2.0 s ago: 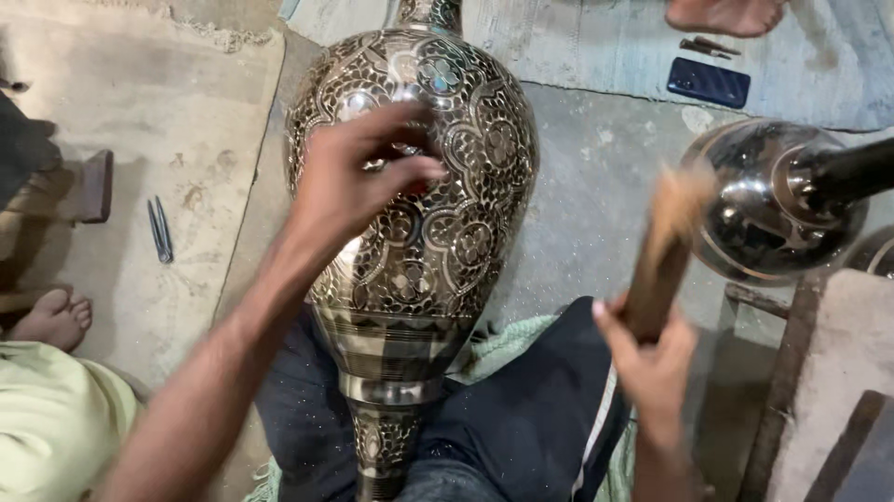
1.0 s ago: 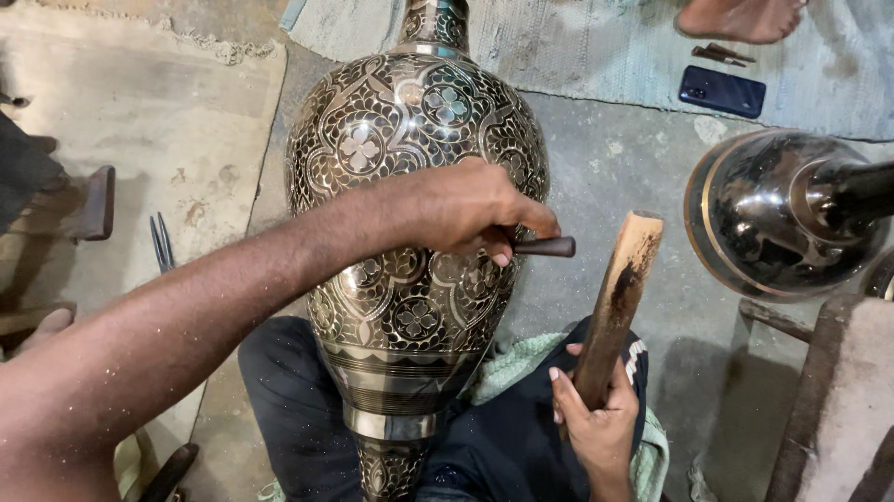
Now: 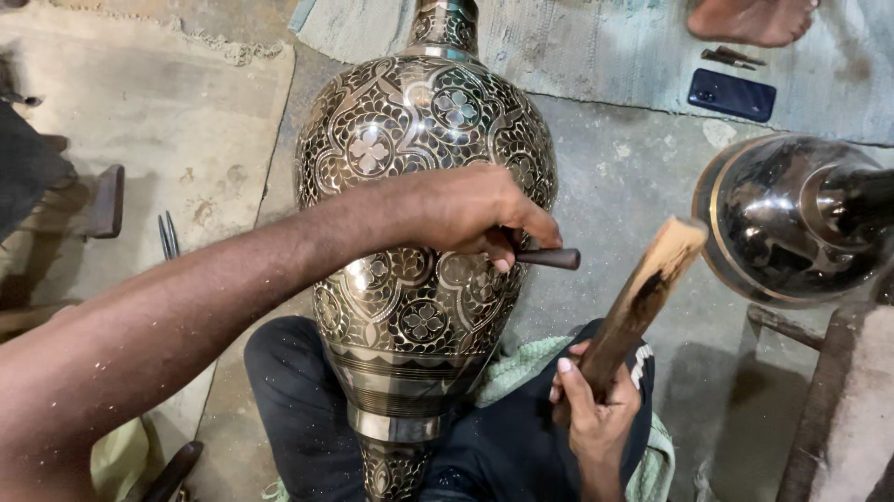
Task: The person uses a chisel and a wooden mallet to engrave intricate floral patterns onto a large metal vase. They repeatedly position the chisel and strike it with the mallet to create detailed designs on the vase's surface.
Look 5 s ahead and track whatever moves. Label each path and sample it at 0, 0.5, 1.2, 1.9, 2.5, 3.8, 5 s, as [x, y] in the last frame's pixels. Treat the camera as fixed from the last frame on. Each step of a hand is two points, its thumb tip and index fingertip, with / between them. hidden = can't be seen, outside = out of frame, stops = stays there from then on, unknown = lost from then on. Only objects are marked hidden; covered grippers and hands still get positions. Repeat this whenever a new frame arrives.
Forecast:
dark metal chisel: [545, 258] [541, 266] [538, 250] [545, 260] [545, 264] [541, 256] [532, 240]
wooden stick mallet: [636, 314] [615, 323] [665, 315] [654, 330] [644, 326] [618, 301] [660, 265]
left hand: [524, 260]/[556, 252] [513, 266]/[546, 263] [521, 259]/[561, 241] [517, 267]/[560, 247] [517, 272]/[566, 251] [508, 270]/[558, 251] [504, 257]/[536, 230]
right hand: [566, 365]/[574, 353] [565, 365]/[578, 366] [586, 363]/[611, 337] [576, 372]/[603, 348] [570, 374]/[602, 350] [582, 357]/[605, 337] [610, 317]/[629, 308]

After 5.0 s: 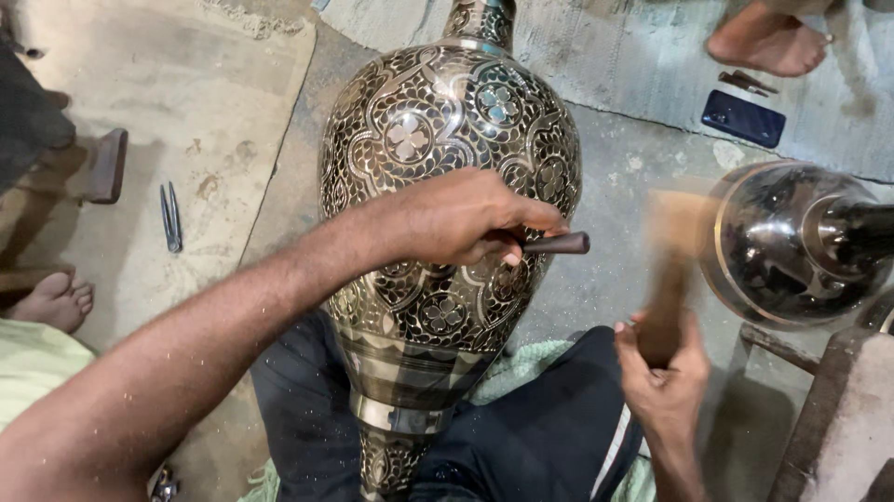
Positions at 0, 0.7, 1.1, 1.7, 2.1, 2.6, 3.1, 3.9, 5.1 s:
dark metal chisel: [553, 244] [550, 238] [544, 234] [533, 229] [513, 224] [493, 217] [467, 225] [446, 246] [428, 277]
wooden stick mallet: [670, 279] [634, 263] [627, 250] [612, 231] [594, 215] [649, 169] [562, 204] [519, 219] [464, 239]
left hand: [525, 258]/[558, 235] [520, 255]/[549, 229] [516, 245]/[548, 227] [502, 243]/[528, 219] [494, 242]/[503, 218] [480, 247]/[488, 215] [465, 244]/[480, 231] [451, 252]/[460, 220] [444, 261]/[438, 246]
right hand: [618, 325]/[637, 318] [636, 313]/[657, 308] [642, 302]/[662, 294] [652, 282]/[669, 265] [653, 273]/[665, 254] [642, 252]/[658, 226] [648, 245]/[652, 222] [633, 232]/[631, 216] [609, 232]/[596, 229]

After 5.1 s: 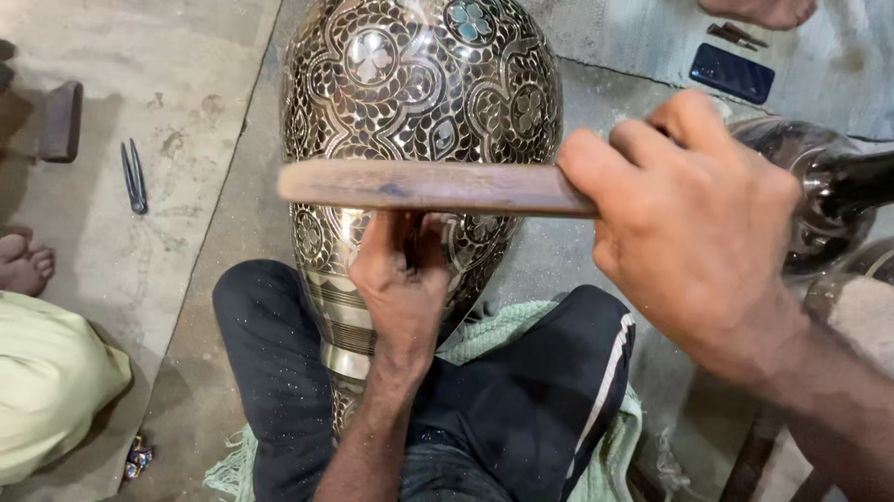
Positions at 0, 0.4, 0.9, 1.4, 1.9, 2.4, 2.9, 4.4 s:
dark metal chisel: [412, 237] [415, 252] [413, 218] [414, 265] [423, 216] [413, 259] [285, 146] [371, 200]
wooden stick mallet: [450, 187] [439, 203] [370, 269] [411, 228] [389, 256] [414, 215] [646, 194] [412, 135]
left hand: [430, 221]/[423, 205] [429, 223]/[424, 223] [431, 239]/[424, 226] [435, 227]/[425, 202] [459, 235]/[442, 213] [430, 227]/[430, 231] [333, 161]/[315, 135] [389, 172]/[352, 150]
right hand: [603, 180]/[589, 173] [596, 188]/[577, 178] [588, 199]/[569, 190] [567, 196]/[564, 192] [569, 198]/[558, 194] [599, 196]/[585, 186] [629, 273]/[644, 265] [605, 189]/[612, 128]

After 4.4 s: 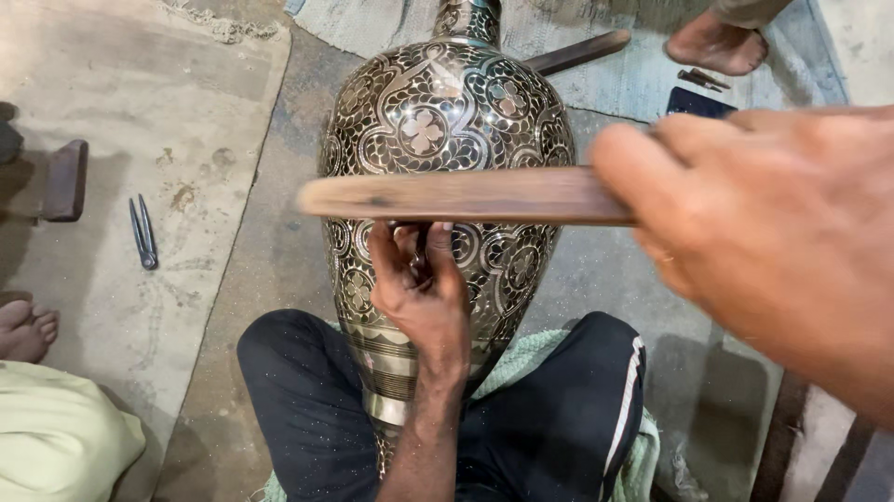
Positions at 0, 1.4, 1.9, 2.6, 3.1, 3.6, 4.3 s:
dark metal chisel: [418, 248] [430, 262] [440, 236] [442, 211] [445, 233] [453, 205] [458, 206]
wooden stick mallet: [475, 195] [367, 225] [471, 179] [426, 134] [498, 176] [467, 129] [525, 164]
left hand: [432, 223]/[399, 204] [445, 226]/[440, 214] [446, 219]/[430, 186] [462, 209]/[459, 183] [459, 222]/[459, 195] [467, 219]/[459, 190] [452, 223]/[478, 185]
right hand: [649, 237]/[656, 190] [592, 194]/[599, 183] [616, 178]/[629, 165] [630, 179]/[630, 159] [639, 186]/[640, 168] [632, 188]/[640, 169] [643, 202]/[652, 174]

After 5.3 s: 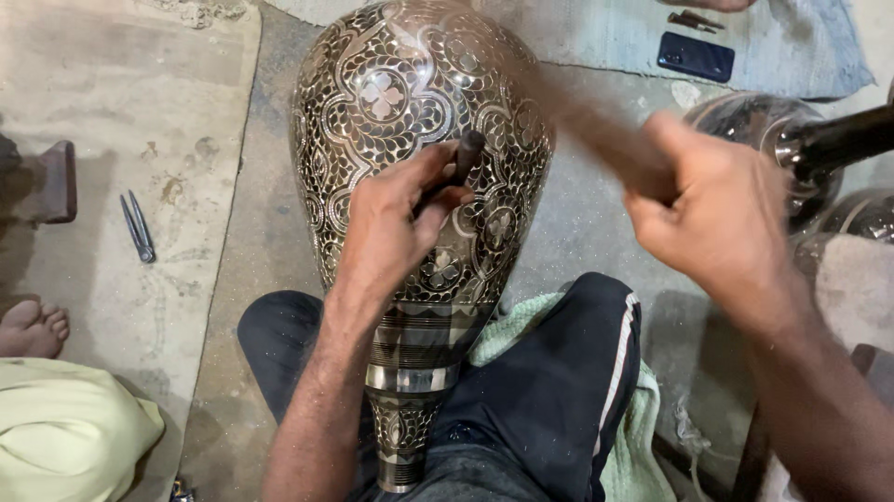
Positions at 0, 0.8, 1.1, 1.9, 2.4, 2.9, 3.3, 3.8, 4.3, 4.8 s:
dark metal chisel: [458, 165] [477, 174] [482, 184] [490, 191] [412, 119] [497, 198] [502, 200] [498, 206] [502, 225] [501, 241]
wooden stick mallet: [573, 112] [644, 117] [572, 158] [589, 179] [682, 232] [672, 281] [694, 216] [600, 227] [668, 232] [595, 267]
left hand: [447, 194]/[460, 150] [472, 202]/[479, 173] [464, 197]/[487, 167] [478, 215]/[484, 190] [431, 174]/[427, 145] [481, 230]/[499, 174] [473, 224]/[499, 178] [477, 228]/[496, 198] [478, 251]/[505, 212] [481, 261]/[504, 235]
right hand: [626, 184]/[637, 159] [630, 209]/[649, 195] [629, 232]/[647, 211] [622, 255]/[641, 237] [609, 327]/[626, 309] [614, 363]/[628, 336] [639, 324]/[650, 298] [624, 308]/[635, 282] [613, 317]/[635, 300] [584, 331]/[609, 331]

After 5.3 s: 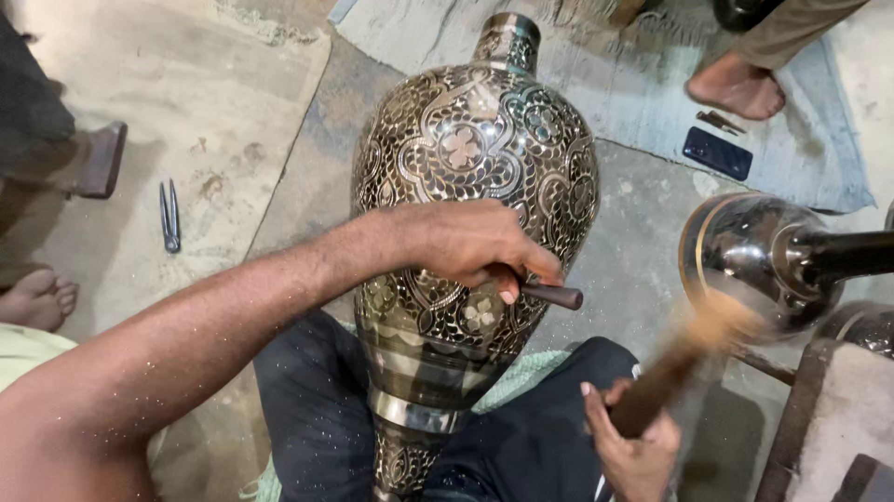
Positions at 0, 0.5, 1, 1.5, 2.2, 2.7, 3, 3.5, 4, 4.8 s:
dark metal chisel: [548, 293] [538, 305] [535, 318] [527, 318] [555, 255] [545, 250] [543, 250] [547, 266] [547, 286] [538, 302]
wooden stick mallet: [673, 365] [595, 363] [663, 416] [596, 385] [588, 355] [717, 302] [641, 293] [685, 318] [639, 334] [630, 368]
left hand: [522, 306]/[555, 290] [517, 309]/[539, 310] [513, 312]/[539, 322] [502, 313]/[516, 320] [533, 274]/[571, 246] [520, 264]/[558, 232] [523, 265]/[550, 240] [519, 279]/[555, 259] [523, 298]/[549, 285] [507, 311]/[549, 306]
right hand: [585, 391]/[604, 399] [575, 398]/[593, 407] [576, 405]/[593, 414] [573, 413]/[603, 402] [567, 418]/[581, 404] [626, 372]/[645, 346] [633, 374]/[653, 353] [606, 370]/[623, 358] [592, 382]/[613, 371] [574, 401]/[599, 394]

